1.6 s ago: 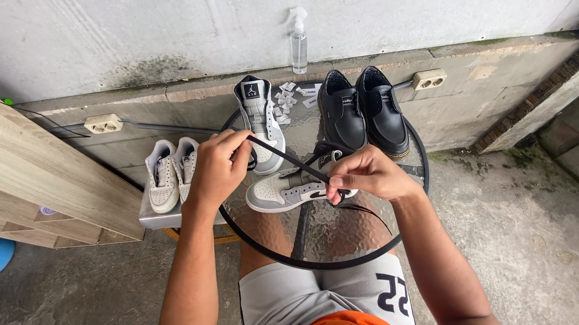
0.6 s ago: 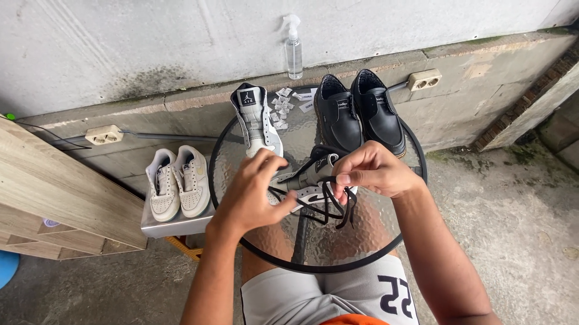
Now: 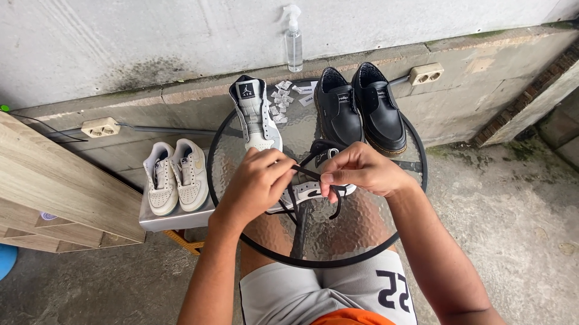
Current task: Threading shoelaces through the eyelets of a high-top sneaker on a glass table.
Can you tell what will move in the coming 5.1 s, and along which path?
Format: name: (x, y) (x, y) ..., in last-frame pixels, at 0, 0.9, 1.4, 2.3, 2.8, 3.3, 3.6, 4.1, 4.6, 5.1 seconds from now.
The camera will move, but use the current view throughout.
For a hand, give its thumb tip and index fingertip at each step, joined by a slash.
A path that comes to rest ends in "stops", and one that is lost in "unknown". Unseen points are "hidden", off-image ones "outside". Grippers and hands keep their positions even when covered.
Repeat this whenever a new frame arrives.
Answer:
black shoelace: (306, 173) (284, 162) (309, 192) (283, 197) (306, 214) (321, 235) (325, 234) (338, 213) stops
grey and white high-top sneaker: (306, 185) (306, 185) (306, 185) (306, 185) (304, 186) (300, 205) (306, 195) (305, 164) stops
left hand: (294, 169)/(298, 166) (251, 156)/(255, 150) (292, 199)/(280, 180) (320, 207)/(319, 198) (290, 193)/(271, 181) (308, 232)/(280, 199) (325, 216)/(286, 188) (327, 176)/(287, 154) (323, 177)/(287, 149) (314, 174)/(287, 149)
right hand: (323, 181)/(323, 192) (369, 184)/(369, 196) (358, 180)/(364, 194) (330, 208)/(328, 207) (340, 203)/(340, 202) (335, 206)/(335, 204) (328, 189)/(330, 191) (342, 160)/(343, 164) (337, 162)/(337, 165) (330, 164)/(329, 167)

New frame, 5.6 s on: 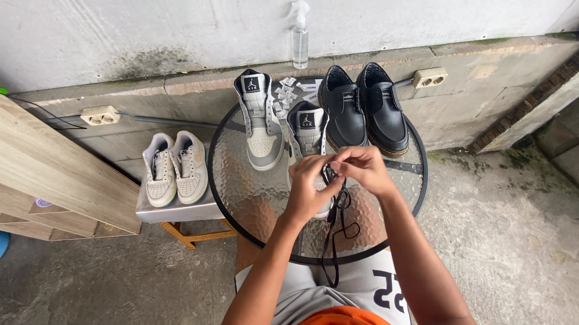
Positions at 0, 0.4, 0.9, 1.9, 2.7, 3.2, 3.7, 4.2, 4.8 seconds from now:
black shoelace: (338, 212) (342, 194) (259, 153) (290, 166) (314, 190) (295, 167) (320, 185) (300, 166) (309, 191)
left hand: (341, 178)/(337, 156) (287, 165)/(296, 165) (145, 178)/(164, 161) (234, 139)/(258, 118) (294, 199)/(296, 216) (219, 173)/(217, 193) (271, 164)/(258, 150) (273, 173)/(280, 175) (297, 180)/(286, 148)
right hand: (332, 166)/(334, 170) (364, 133)/(367, 140) (363, 150)/(364, 154) (355, 184)/(343, 194) (333, 188)/(333, 203) (388, 158)/(384, 175) (369, 158)/(369, 176) (343, 166)/(346, 180) (327, 168)/(327, 179)

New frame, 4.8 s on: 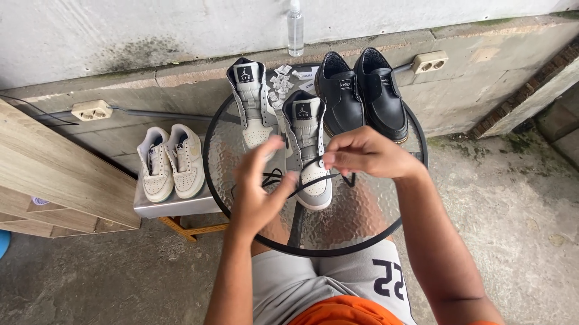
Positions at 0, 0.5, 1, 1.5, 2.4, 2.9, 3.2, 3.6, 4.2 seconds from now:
black shoelace: (308, 183) (304, 168) (262, 186) (252, 186) (248, 189) (249, 188) (250, 189) (254, 190) (259, 192)
left hand: (295, 172)/(283, 139) (289, 175)/(294, 186) (199, 163)/(204, 172) (320, 171)/(327, 164) (313, 158)/(313, 160) (311, 159)/(314, 158) (312, 160)/(312, 159) (317, 163)/(315, 162) (320, 163)/(317, 162)
right hand: (325, 160)/(325, 171) (326, 167)/(325, 178) (342, 152)/(345, 164) (323, 165)/(324, 174) (323, 151)/(321, 160) (321, 165)/(325, 159) (328, 160)/(328, 162) (331, 160)/(330, 162) (333, 157)/(329, 162)

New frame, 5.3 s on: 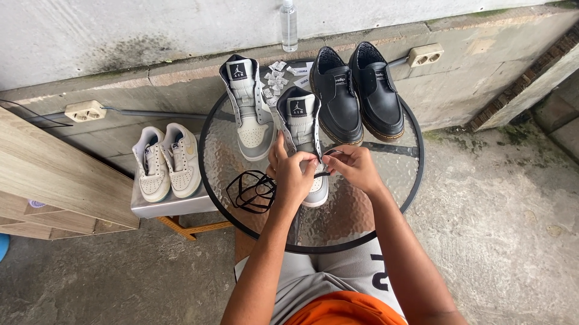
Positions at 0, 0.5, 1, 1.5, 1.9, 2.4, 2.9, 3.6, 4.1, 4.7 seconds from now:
left hand: (316, 163)/(314, 160) (316, 163)/(313, 159) (317, 171)/(312, 159) (304, 177)/(296, 176) (305, 181)/(305, 183) (311, 185)/(310, 178) (293, 182)/(296, 184) (299, 158)/(301, 157) (324, 178)/(328, 176) (317, 164)/(314, 153)
right hand: (326, 160)/(326, 156) (365, 133)/(365, 139) (342, 149)/(337, 144) (325, 159)/(324, 161) (326, 159)/(325, 160) (326, 161)/(326, 161) (336, 157)/(337, 159) (320, 150)/(302, 159) (327, 129)/(320, 134) (337, 128)/(328, 106)

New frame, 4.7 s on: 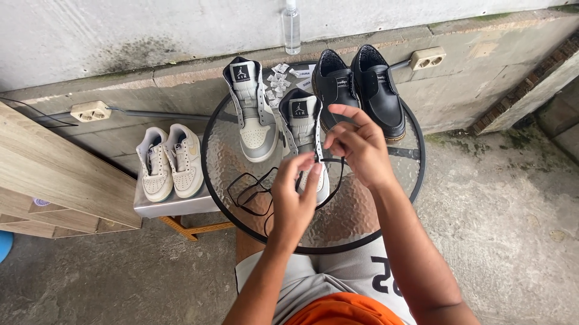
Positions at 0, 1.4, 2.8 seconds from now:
black shoelace: (255, 194) (245, 196) (273, 207)
left hand: (319, 164)/(315, 154) (302, 160)/(290, 159) (291, 160)/(287, 156)
right hand: (338, 129)/(330, 107) (307, 151)/(303, 151) (298, 162)/(297, 162)

